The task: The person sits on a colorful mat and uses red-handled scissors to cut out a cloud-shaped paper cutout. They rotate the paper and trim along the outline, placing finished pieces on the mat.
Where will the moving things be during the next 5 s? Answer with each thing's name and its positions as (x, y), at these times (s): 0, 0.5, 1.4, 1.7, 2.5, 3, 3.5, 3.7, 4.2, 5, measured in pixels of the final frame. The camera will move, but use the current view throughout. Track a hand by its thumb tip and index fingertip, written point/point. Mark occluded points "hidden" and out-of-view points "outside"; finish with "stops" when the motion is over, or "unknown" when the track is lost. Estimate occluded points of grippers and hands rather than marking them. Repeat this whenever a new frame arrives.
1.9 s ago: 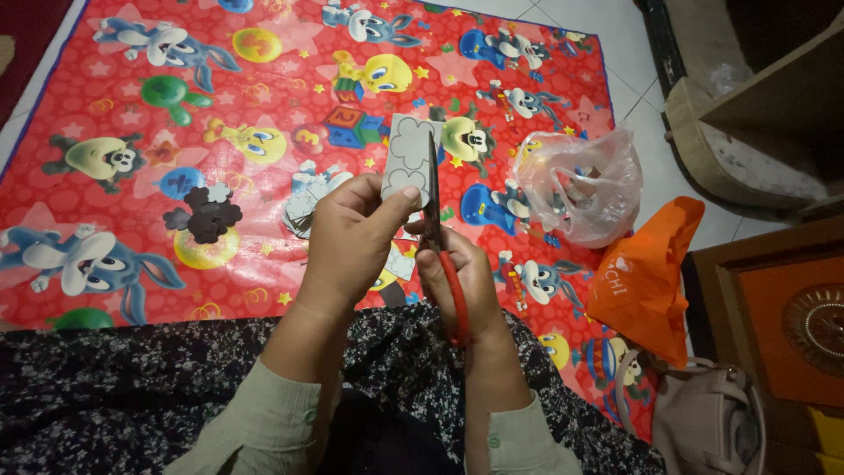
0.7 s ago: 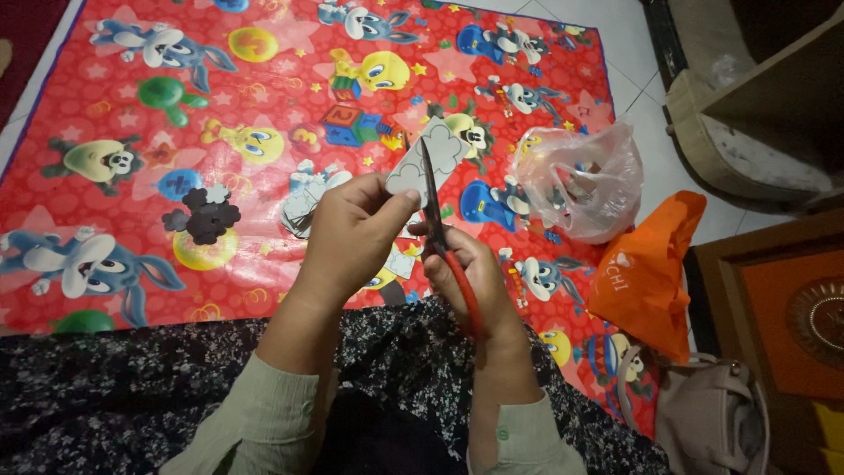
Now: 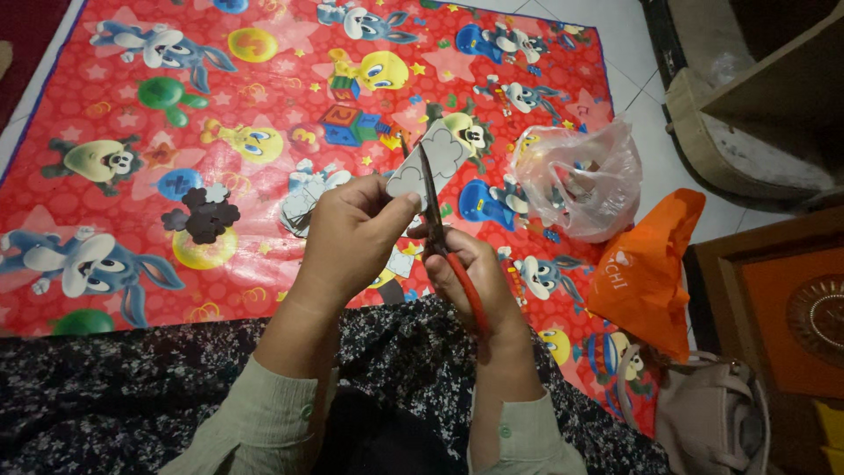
grey cloud-shaped paper cutout: (422, 169) (425, 177) (426, 182) (431, 182) (427, 178) (410, 181) (408, 182) (405, 187) (401, 189) (412, 181)
left hand: (411, 198)/(402, 219) (413, 204)/(417, 215) (407, 200)/(405, 199) (413, 201)/(411, 193) (419, 202)/(415, 196) (415, 202)/(423, 194) (413, 203)/(421, 199) (408, 211)/(413, 209) (400, 214)/(406, 214) (405, 200)/(410, 204)

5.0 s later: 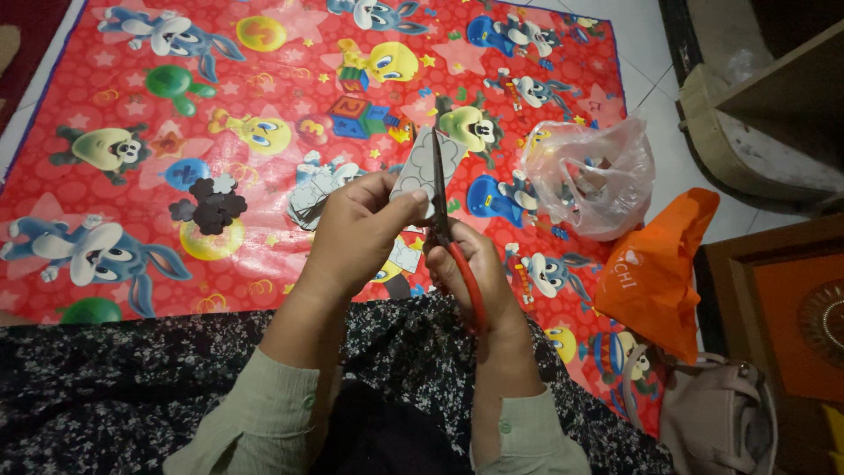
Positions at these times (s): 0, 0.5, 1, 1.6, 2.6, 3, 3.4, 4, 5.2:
grey cloud-shaped paper cutout: (425, 174) (425, 175) (424, 177) (429, 183) (424, 191) (424, 192) (432, 181) (424, 198) (422, 193)
left hand: (416, 194)/(421, 198) (420, 194)/(420, 201) (417, 199)/(424, 193) (425, 203)/(433, 202) (416, 211)/(427, 209) (414, 212)/(429, 207) (422, 202)/(429, 195) stops

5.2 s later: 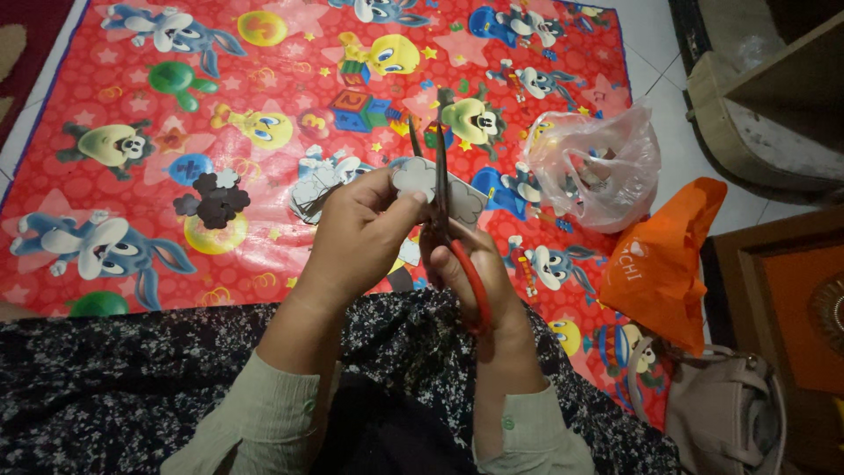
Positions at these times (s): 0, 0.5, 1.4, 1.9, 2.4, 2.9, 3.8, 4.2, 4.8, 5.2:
red-handled scissors: (440, 230) (441, 229) (440, 227) (438, 233) (437, 233) (436, 232) (435, 228) (435, 221) (429, 216) (425, 223)
grey cloud-shaped paper cutout: (422, 183) (419, 184) (417, 180) (411, 186) (410, 187) (408, 186) (423, 195) (423, 191) (413, 187) (408, 197)
left hand: (418, 195)/(431, 195) (412, 195)/(430, 191) (414, 193)/(427, 195) (405, 199)/(425, 198) (406, 201)/(423, 201) (406, 185)/(406, 183) (416, 198)/(414, 195) (414, 193)/(414, 192) (401, 187)/(401, 189) (404, 191)/(404, 198)
right hand: (436, 253)/(415, 233) (442, 260)/(417, 235) (437, 255)/(419, 243) (438, 265)/(413, 230) (438, 263)/(410, 231) (436, 262)/(409, 232) (434, 252)/(411, 238) (422, 233)/(411, 222) (423, 235)/(419, 242) (421, 246)/(414, 240)

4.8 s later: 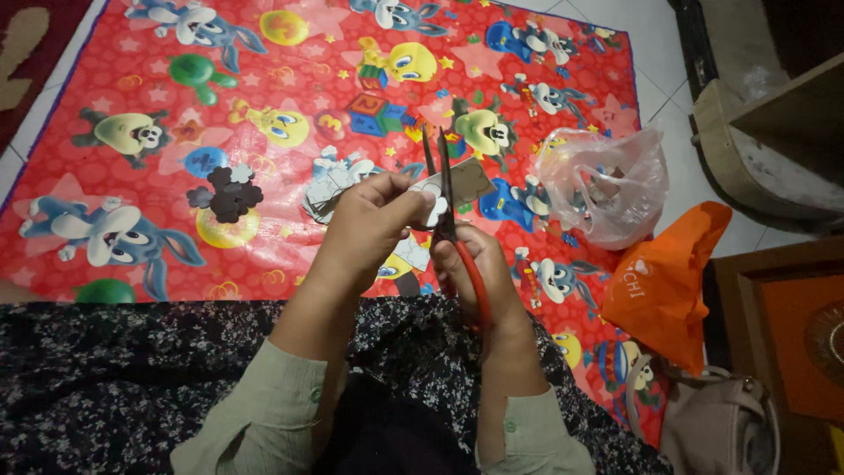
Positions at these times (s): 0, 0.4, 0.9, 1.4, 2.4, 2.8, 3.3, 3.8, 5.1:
grey cloud-shaped paper cutout: (434, 197) (428, 206) (425, 212) (423, 218) (427, 192) (424, 190) (419, 185) (420, 192) (424, 190)
left hand: (423, 196)/(421, 198) (425, 199)/(423, 206) (423, 203)/(423, 207) (425, 211)/(424, 216) (428, 198)/(432, 203) (427, 198)/(432, 202) (420, 191)/(425, 196) (421, 198)/(424, 205) (425, 197)/(433, 195)
right hand: (442, 244)/(435, 250) (441, 255)/(430, 248) (438, 262)/(427, 249) (443, 266)/(431, 252) (446, 243)/(426, 233) (441, 241)/(427, 235) (439, 244)/(423, 233) (442, 253)/(422, 238) (448, 254)/(427, 225)

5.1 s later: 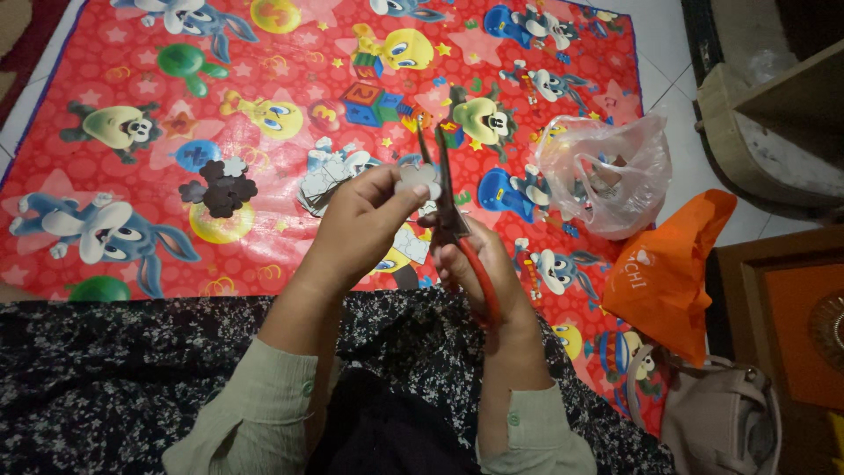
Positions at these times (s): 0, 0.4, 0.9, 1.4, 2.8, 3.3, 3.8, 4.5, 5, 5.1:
red-handled scissors: (448, 223) (436, 238) (435, 228) (436, 232) (434, 227) (437, 225) (440, 224) (440, 224) stops
grey cloud-shaped paper cutout: (419, 181) (372, 149) (404, 176) (406, 182) (407, 179) (410, 176) (418, 180) stops
left hand: (420, 188)/(429, 186) (378, 159)/(374, 152) (408, 190)/(402, 178) (412, 193)/(409, 185) (410, 191)/(408, 186) (409, 183)/(411, 186) (418, 188)/(418, 186) (418, 190)/(419, 186) (421, 184)/(418, 173) (422, 183)/(420, 178)
right hand: (444, 246)/(424, 217) (439, 255)/(434, 198) (433, 251)/(418, 225) (430, 259)/(413, 220) (428, 253)/(416, 230) (429, 251)/(415, 222) (444, 253)/(411, 212) (438, 248)/(414, 216) (433, 243)/(417, 209) (433, 244)/(419, 207)

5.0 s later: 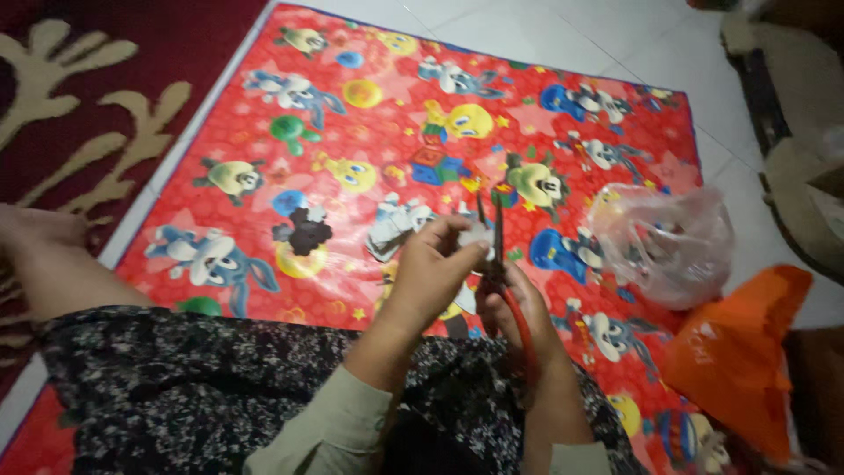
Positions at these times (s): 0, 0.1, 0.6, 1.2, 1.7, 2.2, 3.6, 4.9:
grey cloud-shaped paper cutout: (477, 239) (477, 242) (478, 243) (484, 252) (492, 253) (490, 251) hidden (310, 239)
left hand: (483, 244)/(480, 234) (484, 243)/(482, 238) (475, 240)/(477, 239) (485, 246)/(481, 250) (488, 244)/(485, 246) (484, 242)/(483, 244) (451, 231)/(449, 236) (317, 220)/(302, 213)
right hand: (492, 298)/(477, 266) (492, 299)/(479, 264) (500, 304)/(471, 269) (497, 306)/(475, 265) (499, 293)/(478, 262) (490, 286)/(484, 258) (472, 288)/(470, 272) (472, 271)/(496, 251)

